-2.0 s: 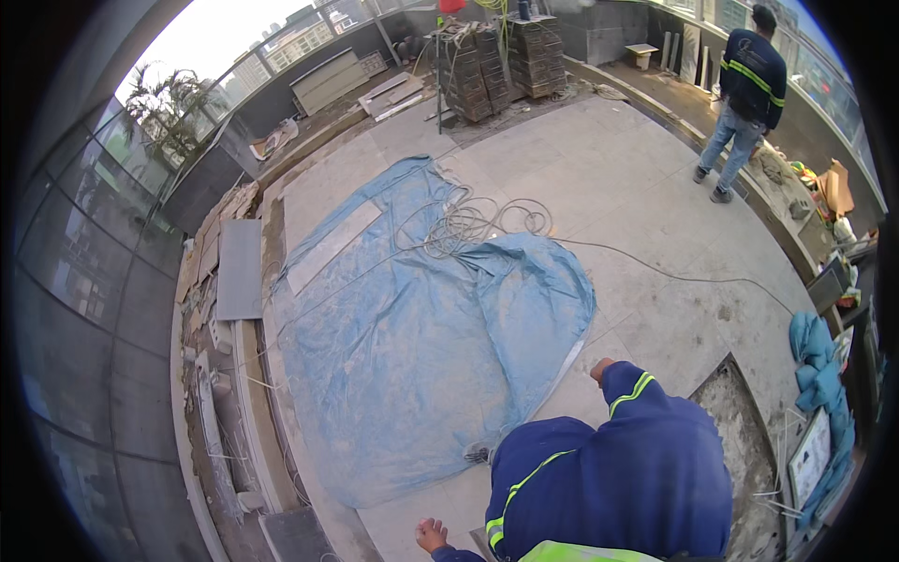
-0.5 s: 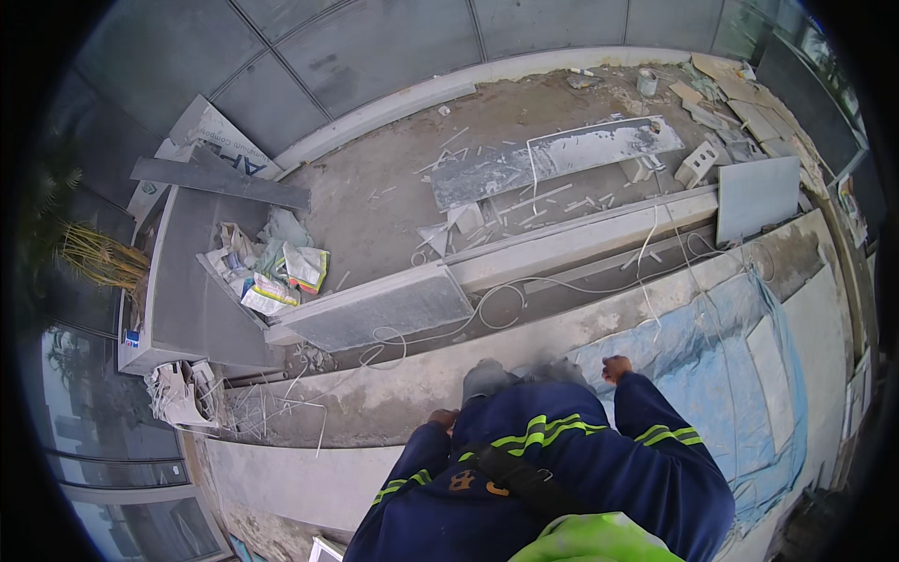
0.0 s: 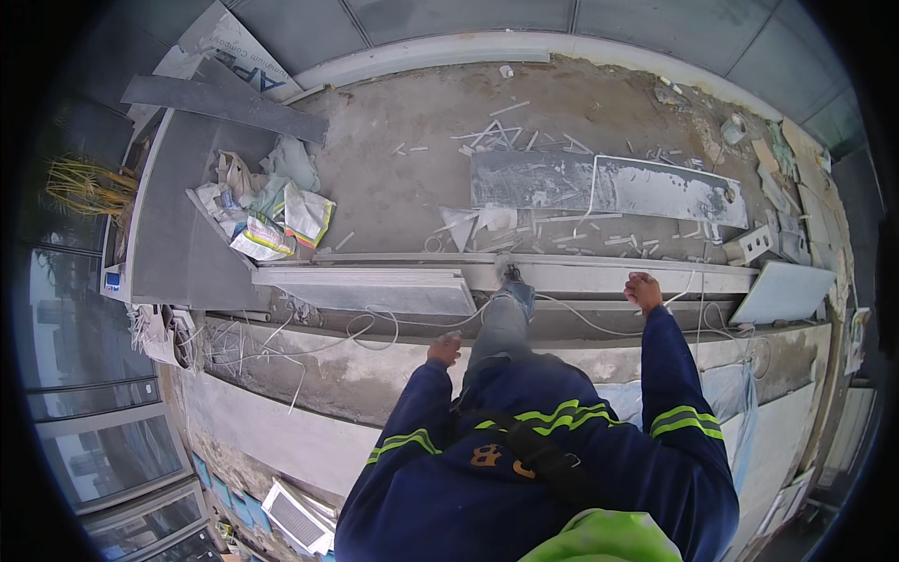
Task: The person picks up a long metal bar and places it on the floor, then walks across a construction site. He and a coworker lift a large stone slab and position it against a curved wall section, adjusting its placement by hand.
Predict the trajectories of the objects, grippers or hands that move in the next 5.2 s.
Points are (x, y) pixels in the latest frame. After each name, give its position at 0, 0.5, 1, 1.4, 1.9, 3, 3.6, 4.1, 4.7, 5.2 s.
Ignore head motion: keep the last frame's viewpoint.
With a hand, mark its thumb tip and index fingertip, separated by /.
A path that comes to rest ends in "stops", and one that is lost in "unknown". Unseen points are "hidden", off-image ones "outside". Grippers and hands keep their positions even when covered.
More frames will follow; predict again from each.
long dark grey stone strip: (428, 56) (428, 56) (428, 56) (428, 56) (428, 56) (428, 56) (428, 56) (428, 56) (469, 61) (467, 60)
narrow grey stone strip: (428, 65) (428, 65) (428, 65) (428, 65) (428, 65) (428, 65) (461, 69) (463, 76) (449, 71) (449, 71)
left hand: (458, 336)/(456, 342) (429, 277)/(432, 283) (446, 318)/(442, 323) (359, 221)/(366, 231) (322, 145)/(324, 152) (399, 59)/(399, 67) (404, 70)/(407, 84) (401, 84)/(400, 93) (397, 65)/(405, 82) (398, 67)/(406, 83)
right hand: (631, 274)/(629, 275) (594, 236)/(594, 236) (477, 133)/(478, 135) (437, 125)/(439, 128) (431, 103)/(434, 106) (503, 55)/(503, 63) (509, 59)/(515, 72) (513, 71)/(514, 78) (507, 54)/(508, 69) (507, 54)/(508, 65)

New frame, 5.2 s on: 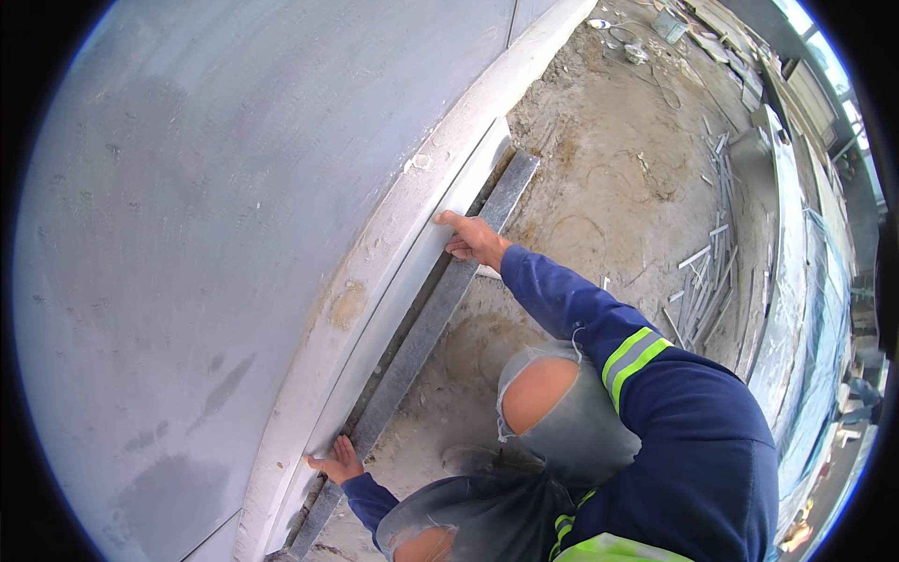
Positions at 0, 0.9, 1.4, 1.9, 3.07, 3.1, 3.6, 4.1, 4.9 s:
long dark grey stone strip: (382, 323) (429, 399) (656, 498) hidden (730, 356) (732, 343) (692, 268) (668, 248) (652, 280)
left hand: (301, 458)/(333, 443) (346, 493)/(364, 462) outside/(467, 560) outside (816, 279)/(798, 302) (813, 264)/(796, 286) (764, 183)/(744, 202) (746, 169)/(731, 186) (752, 181)/(736, 192)
right hand: (438, 220)/(446, 234) (541, 217)/(534, 219) (854, 272)/(827, 242) unknown

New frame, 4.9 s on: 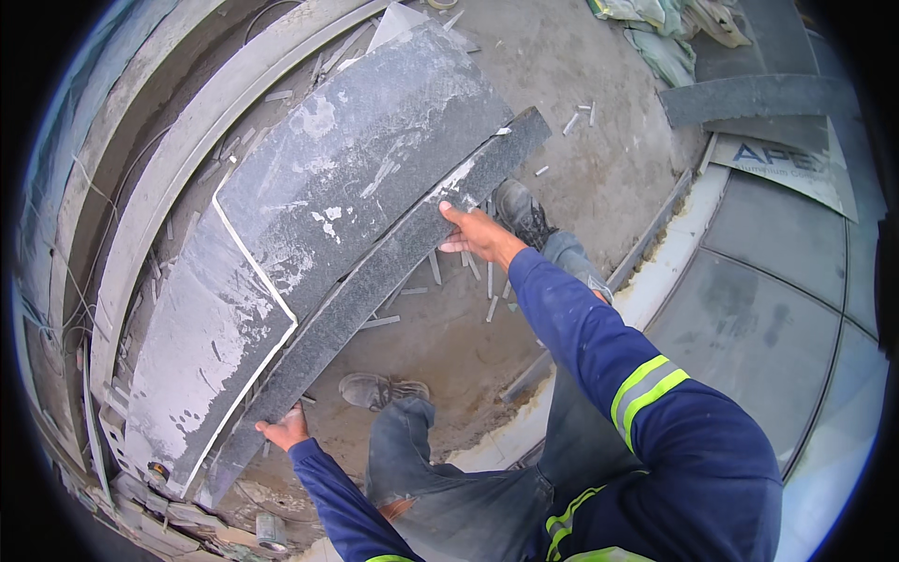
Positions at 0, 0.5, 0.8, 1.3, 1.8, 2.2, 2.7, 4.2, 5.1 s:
long dark grey stone strip: (368, 285) (349, 306) (288, 318) stops
small white bucket: (271, 530) (271, 530) (271, 530) (271, 530) (271, 530) (271, 530) (271, 530) (275, 536) (410, 411)
left hand: (250, 423)/(260, 397) (279, 406)/(285, 401) (369, 420)/(360, 410) (430, 509)/(404, 505) (411, 510)/(399, 507) (405, 517)/(397, 517) (503, 539)/(507, 527) outside/(179, 554) outside/(225, 526)
right hand: (439, 204)/(441, 218) (441, 220)/(442, 225) (497, 283)/(501, 263) (322, 411)/(347, 385) (258, 393)/(266, 383) (341, 411)/(331, 386) (290, 443)/(280, 427) (258, 528)/(256, 524) (391, 408)/(376, 409)

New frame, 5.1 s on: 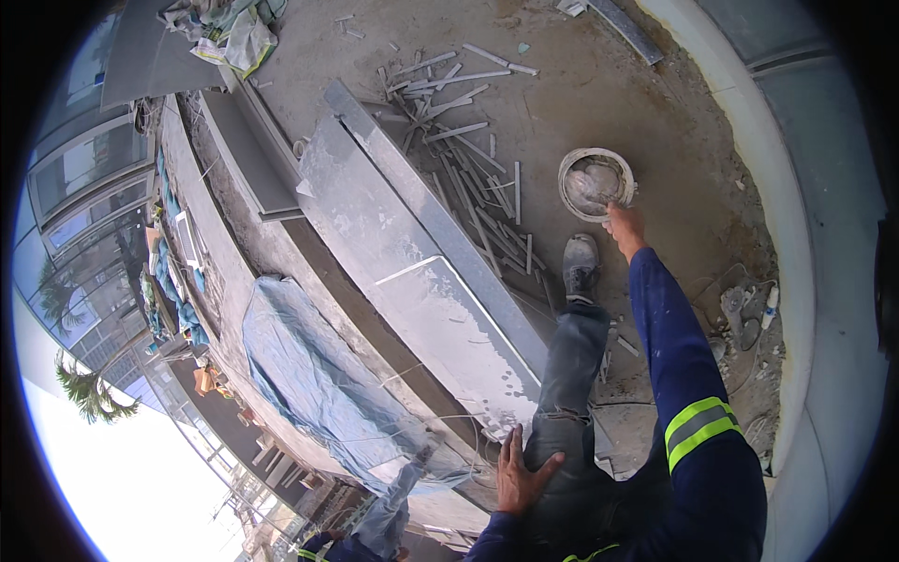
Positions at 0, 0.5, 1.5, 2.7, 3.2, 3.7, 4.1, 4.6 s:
left hand: (561, 458)/(514, 429) (580, 462)/(530, 434) (659, 461)/(638, 445) (639, 405)/(643, 395) (660, 385)/(662, 373) (666, 372)/(666, 362) (701, 283)/(693, 297) (705, 250)/(703, 260)
right hand: (606, 201)/(606, 217) (647, 285)/(645, 287) (773, 314)/(769, 299) (680, 210)/(703, 211) (692, 177)/(696, 159) (322, 31)/(397, 62) (368, 191)/(433, 225) (471, 79)/(464, 72)

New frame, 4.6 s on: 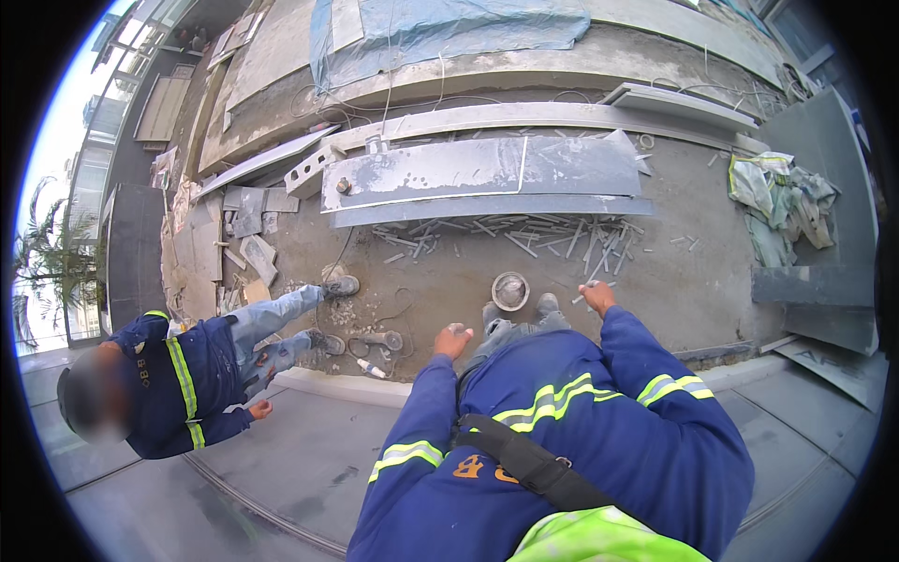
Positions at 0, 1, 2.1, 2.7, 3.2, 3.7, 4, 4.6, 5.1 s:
left hand: (470, 332)/(461, 330) (544, 317)/(525, 322) (689, 191)/(676, 214) (674, 184)/(662, 200) (690, 147)/(684, 170) (689, 156)/(678, 170) stops
right hand: (580, 289)/(586, 287) (656, 339)/(639, 344) (746, 262)/(736, 269) (764, 200)/(751, 216) (741, 82)/(730, 88) (720, 155)/(714, 154) (710, 112)/(709, 117) (715, 126)/(716, 132) (713, 83)/(708, 88)

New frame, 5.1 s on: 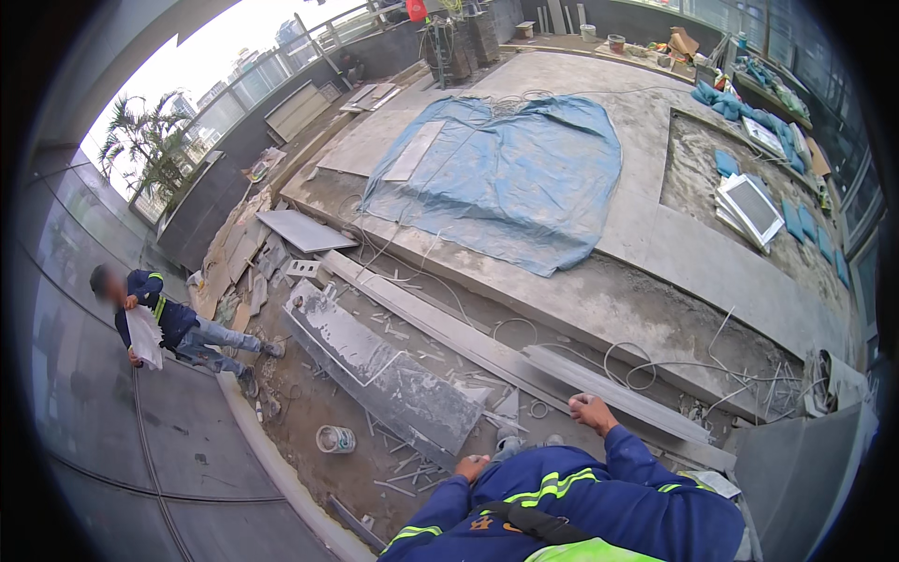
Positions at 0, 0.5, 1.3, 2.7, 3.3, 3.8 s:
left hand: (489, 457)/(481, 460) (490, 454)/(483, 454) (484, 452)/(478, 453) (452, 326)/(454, 330) (436, 284)/(434, 293) (437, 209)/(436, 219)
right hand: (570, 402)/(570, 403) (378, 153)/(372, 120) (496, 229)/(492, 194) (457, 40)/(457, 20) (456, 33)/(455, 27) (425, 78)/(417, 69)

